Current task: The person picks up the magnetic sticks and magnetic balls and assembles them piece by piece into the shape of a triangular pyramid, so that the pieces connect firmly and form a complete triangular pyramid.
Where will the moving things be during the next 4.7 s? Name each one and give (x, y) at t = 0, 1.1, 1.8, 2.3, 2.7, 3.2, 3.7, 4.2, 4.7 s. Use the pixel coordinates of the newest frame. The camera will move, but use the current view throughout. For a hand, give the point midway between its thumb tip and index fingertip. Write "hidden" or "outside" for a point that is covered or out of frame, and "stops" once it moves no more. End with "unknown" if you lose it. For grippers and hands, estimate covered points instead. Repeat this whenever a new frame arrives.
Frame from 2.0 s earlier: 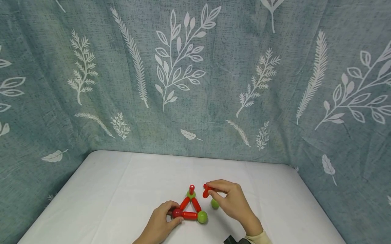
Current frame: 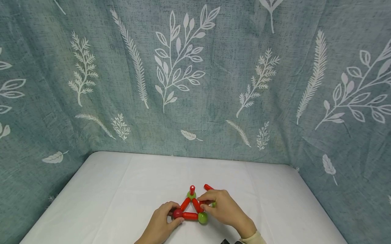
right hand: (204, 201) (202, 201) (201, 200) (202, 200) (213, 186) (223, 183) (225, 187) (223, 190) (221, 190)

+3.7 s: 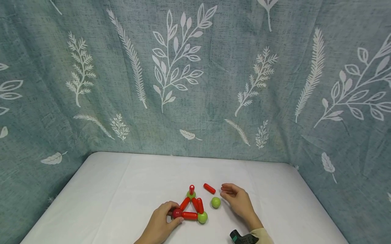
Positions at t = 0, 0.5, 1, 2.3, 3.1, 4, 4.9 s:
red magnetic stick: (210, 188) (210, 188) (210, 188) (209, 188) (212, 185) (212, 181) (214, 176)
right hand: (225, 186) (222, 189) (220, 189) (215, 186) (219, 183) (220, 178) (221, 172)

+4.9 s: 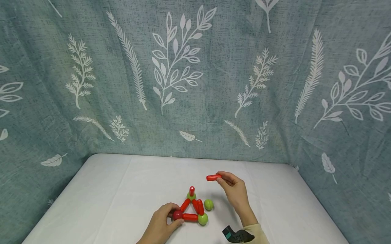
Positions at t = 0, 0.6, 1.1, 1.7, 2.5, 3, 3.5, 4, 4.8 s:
red magnetic stick: (214, 178) (211, 177) (204, 181) (194, 190) (187, 198) (185, 201) (184, 203) (183, 205) (181, 207)
right hand: (221, 173) (218, 171) (211, 175) (200, 183) (193, 190) (190, 194) (189, 196) (188, 197) (187, 199)

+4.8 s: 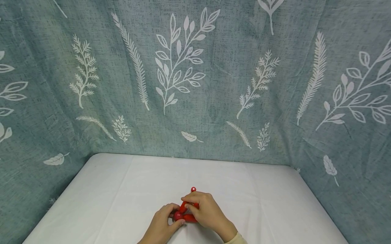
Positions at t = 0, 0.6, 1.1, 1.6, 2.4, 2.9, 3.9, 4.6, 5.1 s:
right hand: (189, 199) (188, 200) (201, 193) (204, 209) stops

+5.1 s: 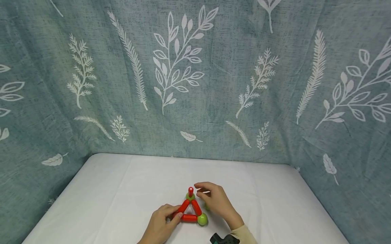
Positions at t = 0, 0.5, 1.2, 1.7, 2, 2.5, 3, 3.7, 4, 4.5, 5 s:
right hand: (200, 187) (196, 187) (194, 190) (195, 191) (195, 192) (195, 193) (194, 194) (200, 192) (199, 202) (199, 205) (213, 195)

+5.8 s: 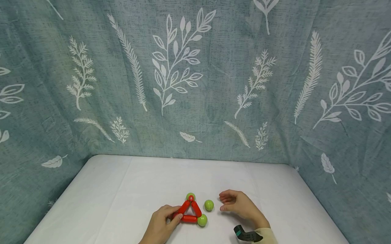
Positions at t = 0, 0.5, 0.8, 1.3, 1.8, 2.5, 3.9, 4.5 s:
green magnetic ball: (209, 205) (209, 205) (209, 205) (209, 204) (208, 204) (207, 204) (202, 195) (197, 194)
right hand: (223, 198) (218, 200) (216, 201) (212, 201) (209, 202) (208, 202) (205, 192) (199, 191)

